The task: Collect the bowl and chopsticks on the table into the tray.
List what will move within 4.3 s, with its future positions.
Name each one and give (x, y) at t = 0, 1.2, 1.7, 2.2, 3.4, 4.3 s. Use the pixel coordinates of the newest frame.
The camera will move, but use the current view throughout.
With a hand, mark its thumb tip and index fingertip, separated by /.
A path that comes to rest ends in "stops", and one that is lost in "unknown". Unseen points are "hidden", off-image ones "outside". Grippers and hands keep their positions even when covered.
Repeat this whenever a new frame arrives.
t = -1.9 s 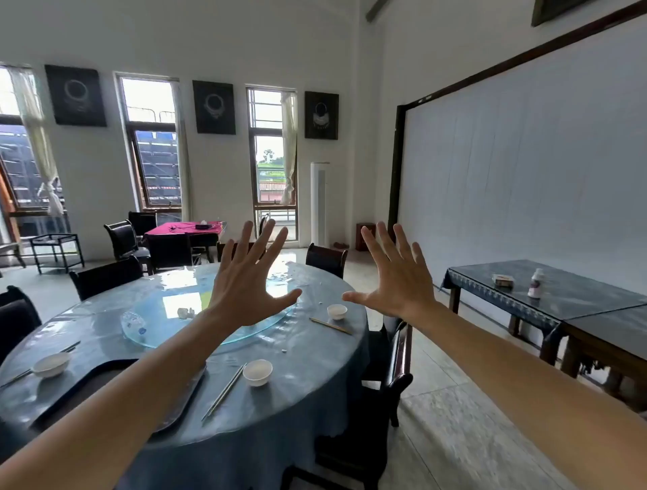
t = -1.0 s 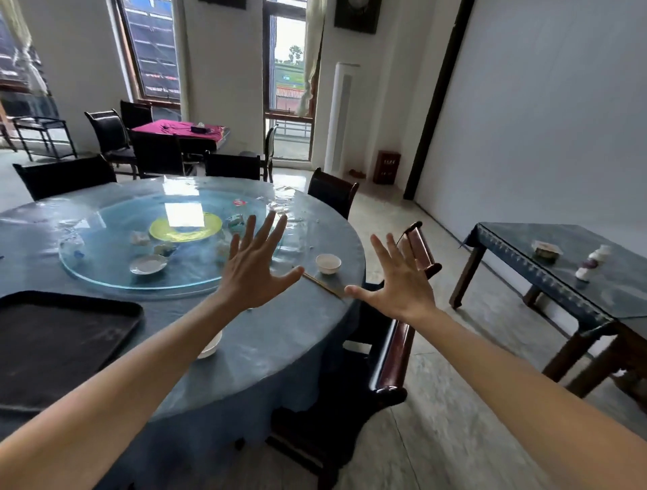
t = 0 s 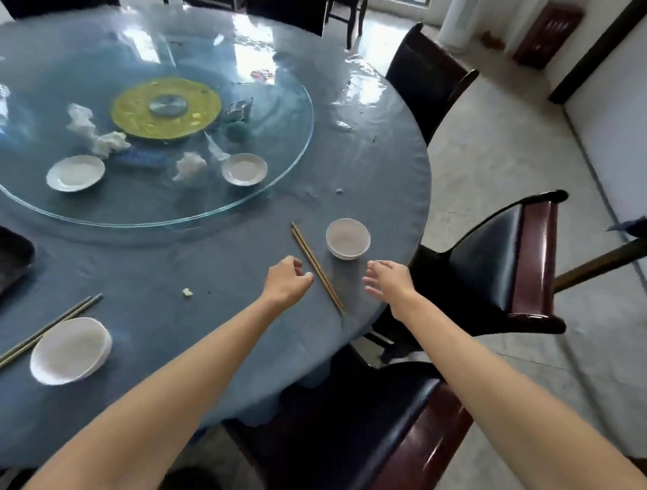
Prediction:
white bowl: (348, 238) (342, 257) (260, 293) (61, 346) (68, 348) outside
white bowl: (71, 351) (71, 351) (71, 351) (71, 351) (75, 372) outside
pair of wooden chopsticks: (317, 268) (302, 288) (192, 312) outside (41, 346) outside
pair of wooden chopsticks: (49, 329) (49, 329) (49, 329) (49, 329) (31, 343) outside
left hand: (311, 275)/(301, 267) (305, 296)/(298, 293) (197, 330)/(191, 325) outside (15, 355)/(24, 342) outside
right hand: (369, 265)/(369, 267) (352, 272)/(350, 273) (282, 313)/(272, 313) (104, 371)/(80, 379) (86, 367)/(107, 354) outside

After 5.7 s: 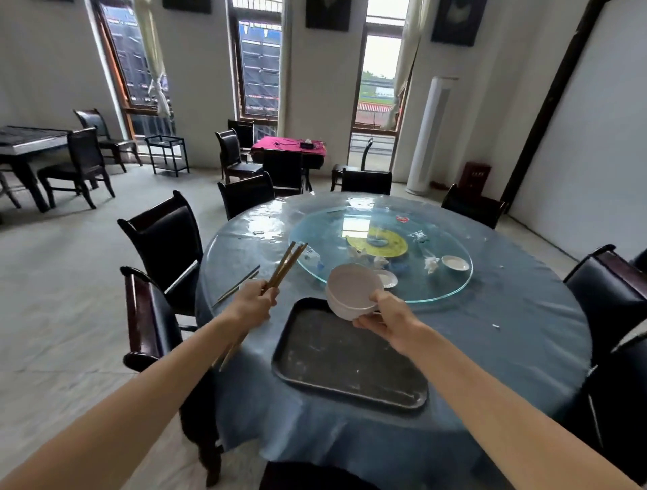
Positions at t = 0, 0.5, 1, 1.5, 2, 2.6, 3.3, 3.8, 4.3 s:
white bowl: (355, 288) (255, 275) (225, 267) (251, 272) (254, 283) (256, 288) (262, 291) (275, 294) (309, 302)
white bowl: (349, 312) (249, 294) (214, 283) (242, 286) (245, 295) (247, 301) (251, 304) (263, 307) (298, 315)
white bowl: (247, 292) (247, 292) (247, 292) (247, 292) (247, 292) (244, 302) (249, 306) (261, 308) (296, 317)
pair of wooden chopsticks: (265, 292) (165, 270) (159, 254) (203, 267) (223, 281) (233, 288) (237, 291) (250, 293) (267, 294)
pair of wooden chopsticks: (267, 292) (169, 271) (162, 257) (205, 269) (224, 283) (233, 289) (238, 293) (250, 294) (267, 296)
pair of wooden chopsticks: (237, 287) (237, 287) (237, 287) (237, 287) (237, 287) (237, 287) (245, 299) (255, 300) (269, 300)
left hand: (273, 292)/(276, 300) (177, 265)/(177, 272) (168, 252)/(167, 255) (209, 266)/(209, 268) (227, 280)/(228, 284) (243, 286)/(234, 281) (250, 290)/(240, 282) (243, 296)/(244, 292) (276, 291)/(276, 293)
right hand: (371, 298)/(365, 297) (266, 283)/(261, 283) (226, 274)/(228, 273) (252, 279)/(256, 279) (257, 289)/(261, 287) (260, 290)/(266, 293) (262, 297)/(268, 297) (273, 301)/(279, 300) (305, 312)/(310, 312)

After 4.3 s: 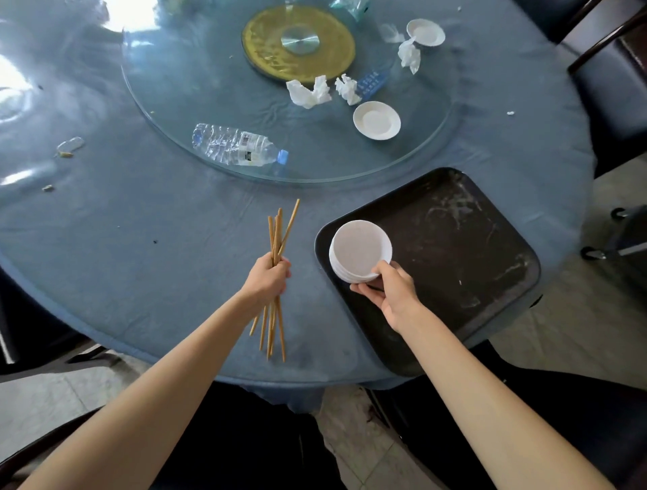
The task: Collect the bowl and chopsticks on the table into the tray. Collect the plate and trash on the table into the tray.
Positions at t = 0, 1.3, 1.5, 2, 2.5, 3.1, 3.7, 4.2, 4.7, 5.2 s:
pair of wooden chopsticks: (274, 280) (297, 256) (288, 244) (283, 281) (325, 280) (400, 283) (416, 283) (402, 284) (406, 284) (388, 277)
left hand: (285, 264)/(288, 267) (304, 266)/(311, 252) (290, 265)/(300, 254) (297, 275)/(305, 287) (310, 311)/(312, 339) (409, 339)/(416, 342) (439, 302)/(434, 306) (422, 302)/(410, 290) (432, 312)/(420, 294) (517, 382)/(496, 328)
right hand: (374, 272)/(370, 261) (284, 244)/(281, 234) (277, 251)/(270, 244) (237, 281)/(261, 292) (294, 253)/(315, 306) (394, 295)/(387, 295) (414, 261)/(415, 265) (403, 277)/(407, 261) (418, 286)/(414, 269) (553, 348)/(561, 295)

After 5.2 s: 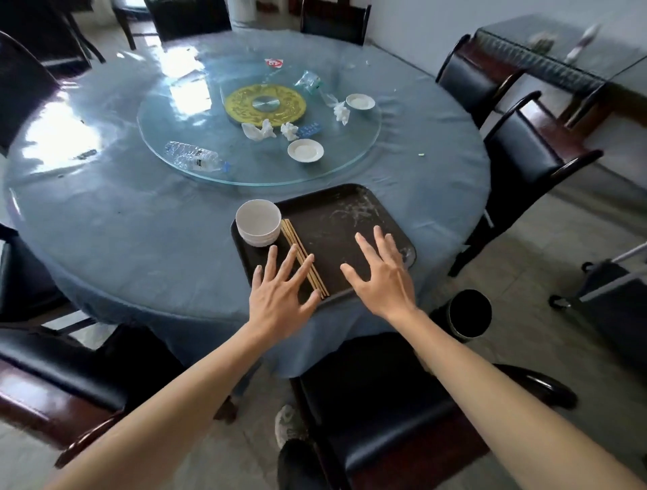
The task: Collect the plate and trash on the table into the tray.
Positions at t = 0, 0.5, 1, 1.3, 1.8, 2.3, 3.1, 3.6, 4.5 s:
small white plate: (305, 151) (305, 151) (305, 151) (305, 151) (305, 151) (305, 151) (305, 148) (320, 143) (417, 168)
small white plate: (360, 102) (360, 102) (360, 102) (360, 102) (360, 102) (360, 102) (360, 102) (369, 98) (410, 151)
left hand: (319, 290)/(311, 253) (451, 283)/(433, 230) (541, 237)/(513, 197) (498, 205)/(466, 177) (429, 173)/(400, 157) (344, 143)/(323, 144) (308, 158)/(300, 161) (318, 156)/(315, 152) (420, 167)/(405, 162)
right hand: (345, 265)/(360, 233) (487, 267)/(507, 225) (582, 233)/(582, 194) (534, 196)/(530, 165) (472, 160)/(468, 143) (389, 114)/(389, 110) (371, 113)/(372, 108) (379, 104)/(384, 103) (441, 145)/(444, 146)

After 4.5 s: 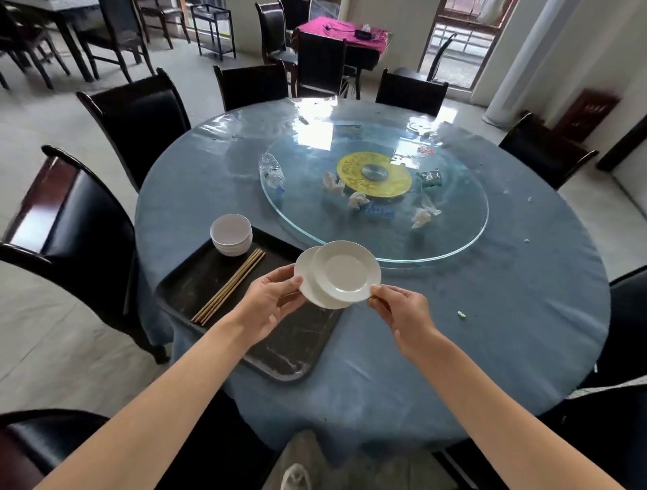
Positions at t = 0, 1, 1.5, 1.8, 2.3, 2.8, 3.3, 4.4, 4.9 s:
small white plate: (311, 283) (139, 323) (120, 305) (142, 284) (188, 277) (193, 280) (182, 272) hidden hidden
small white plate: (347, 271) (161, 314) (142, 301) (160, 284) (200, 284) (204, 291) (197, 284) stops
left hand: (301, 280)/(306, 267) (92, 313)/(114, 305) (90, 301)/(102, 294) (116, 278)/(126, 272) (166, 267)/(179, 264) (173, 272)/(182, 273) (166, 256)/(165, 267) (244, 176)/(262, 152) (264, 187)/(289, 172)
right hand: (373, 289)/(371, 291) (175, 340)/(181, 328) (146, 321)/(155, 311) (163, 299)/(170, 292) (208, 295)/(214, 292) (211, 298)/(216, 294) (207, 285)/(217, 286) (273, 191)/(298, 184) (319, 190)/(336, 182)

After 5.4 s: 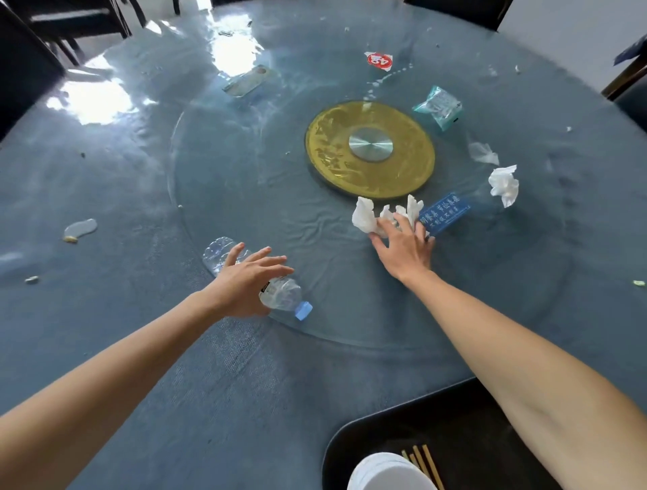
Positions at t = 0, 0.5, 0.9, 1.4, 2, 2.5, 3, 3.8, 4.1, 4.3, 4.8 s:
clear plastic bottle with blue cap: (257, 278) (277, 286) (416, 406) outside (512, 450) (517, 461) (527, 471) stops
crumpled white tissues: (387, 215) (407, 261) (521, 390) outside (547, 413) (562, 420) (606, 456) stops
left hand: (276, 310)/(294, 267) (301, 300)/(305, 271) (454, 399)/(424, 374) outside (517, 415)/(480, 408) (532, 438)/(474, 391) outside unknown
right hand: (373, 235)/(379, 223) (400, 293)/(404, 284) (526, 437)/(523, 410) outside (550, 446)/(556, 413) (552, 457)/(553, 415) outside unknown

